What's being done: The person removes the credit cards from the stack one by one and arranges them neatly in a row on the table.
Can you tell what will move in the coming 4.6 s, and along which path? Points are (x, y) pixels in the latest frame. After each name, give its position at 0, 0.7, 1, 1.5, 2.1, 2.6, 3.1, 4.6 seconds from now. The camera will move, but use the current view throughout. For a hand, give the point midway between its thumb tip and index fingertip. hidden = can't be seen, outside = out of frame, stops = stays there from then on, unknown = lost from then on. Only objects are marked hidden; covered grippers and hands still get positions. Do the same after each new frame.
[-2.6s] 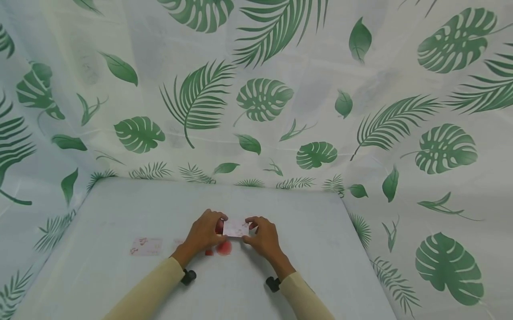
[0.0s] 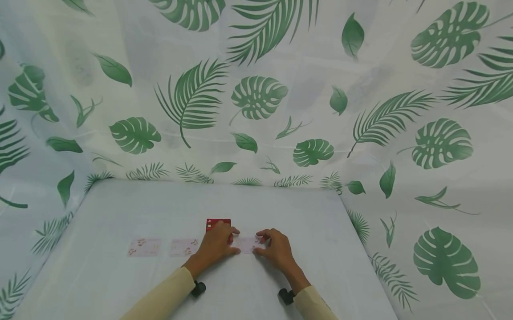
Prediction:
red VIP card: (218, 223) (218, 223) (218, 223) (218, 226) (217, 224) (217, 224) (217, 225) (229, 222)
left hand: (248, 241) (229, 229) (224, 227) (219, 224) (218, 225) (218, 225) (218, 225) (231, 222)
right hand: (264, 242) (250, 230) (246, 227) (239, 224) (236, 224) (235, 224) (236, 223) (248, 221)

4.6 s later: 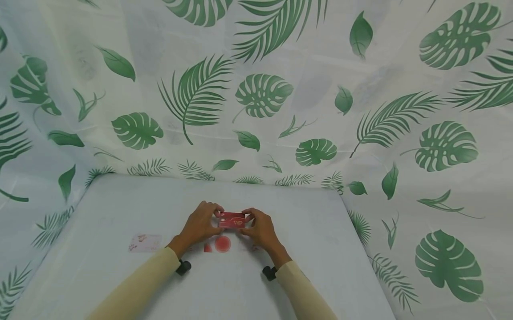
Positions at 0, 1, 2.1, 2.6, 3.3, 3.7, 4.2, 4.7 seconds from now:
red VIP card: (232, 220) (244, 224) (257, 229) (263, 233) (269, 237) (272, 239) (276, 241) (278, 243)
left hand: (233, 220) (244, 222) (259, 228) (263, 231) (268, 235) (270, 237) (274, 240) (275, 241)
right hand: (249, 220) (262, 224) (275, 230) (281, 233) (287, 236) (290, 238) (293, 242) (295, 243)

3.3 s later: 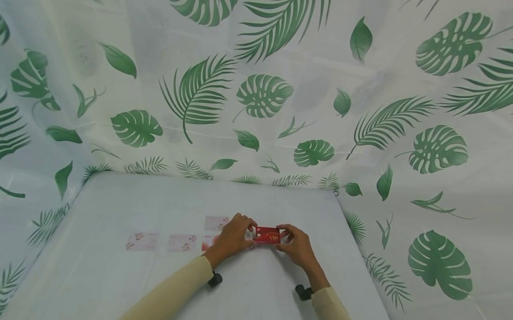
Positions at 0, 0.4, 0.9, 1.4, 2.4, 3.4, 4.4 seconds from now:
red VIP card: (267, 236) (270, 238) (274, 241) stops
left hand: (265, 234) (268, 236) (271, 239) (272, 240) (268, 237) (242, 228) (224, 223)
right hand: (284, 235) (287, 237) (290, 241) (292, 242) (283, 235) (261, 229) (245, 223)

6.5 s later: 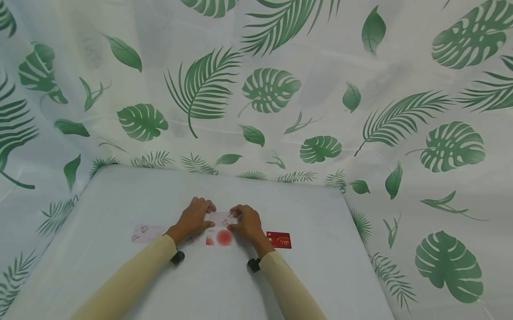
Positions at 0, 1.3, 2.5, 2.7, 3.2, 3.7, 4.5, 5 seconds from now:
pale pink floral card: (221, 219) (221, 218) (225, 215) (228, 215) (232, 216) (235, 217) (241, 217) (244, 218)
left hand: (223, 217) (223, 216) (228, 215) (230, 215) (232, 215) (235, 215) (241, 216) (242, 217)
right hand: (238, 218) (240, 218) (243, 216) (245, 215) (249, 217) (252, 217) (259, 219) (261, 220)

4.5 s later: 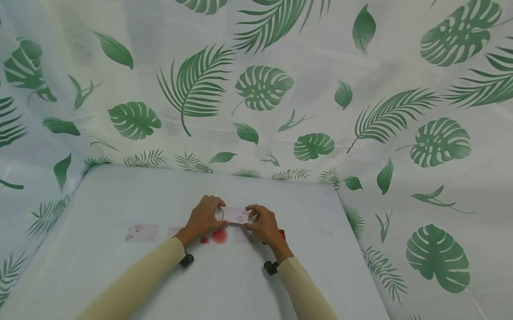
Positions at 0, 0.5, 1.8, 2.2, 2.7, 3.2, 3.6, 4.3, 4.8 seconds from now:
pale pink floral card: (236, 215) (238, 216) (242, 219) (244, 219) (245, 220) (248, 221) (251, 222) (255, 223) (258, 224)
left hand: (235, 214) (237, 215) (240, 217) (241, 218) (242, 218) (246, 219) (249, 220) (253, 221) (255, 221)
right hand: (253, 217) (256, 218) (260, 220) (261, 220) (262, 221) (265, 222) (268, 223) (273, 224) (275, 224)

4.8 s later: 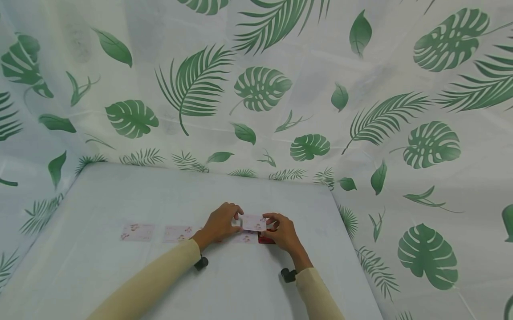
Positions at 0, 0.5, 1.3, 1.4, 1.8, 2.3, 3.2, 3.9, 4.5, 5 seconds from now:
pale pink floral card: (254, 223) (256, 224) (261, 225) (260, 225) (262, 226) (264, 228) (267, 229) (271, 229) (275, 229) (278, 230)
left hand: (252, 221) (254, 221) (258, 223) (258, 223) (260, 224) (262, 225) (264, 226) (268, 227) (273, 227) (275, 228)
right hand: (271, 223) (273, 224) (277, 226) (277, 226) (279, 227) (281, 228) (283, 229) (287, 229) (291, 228) (294, 230)

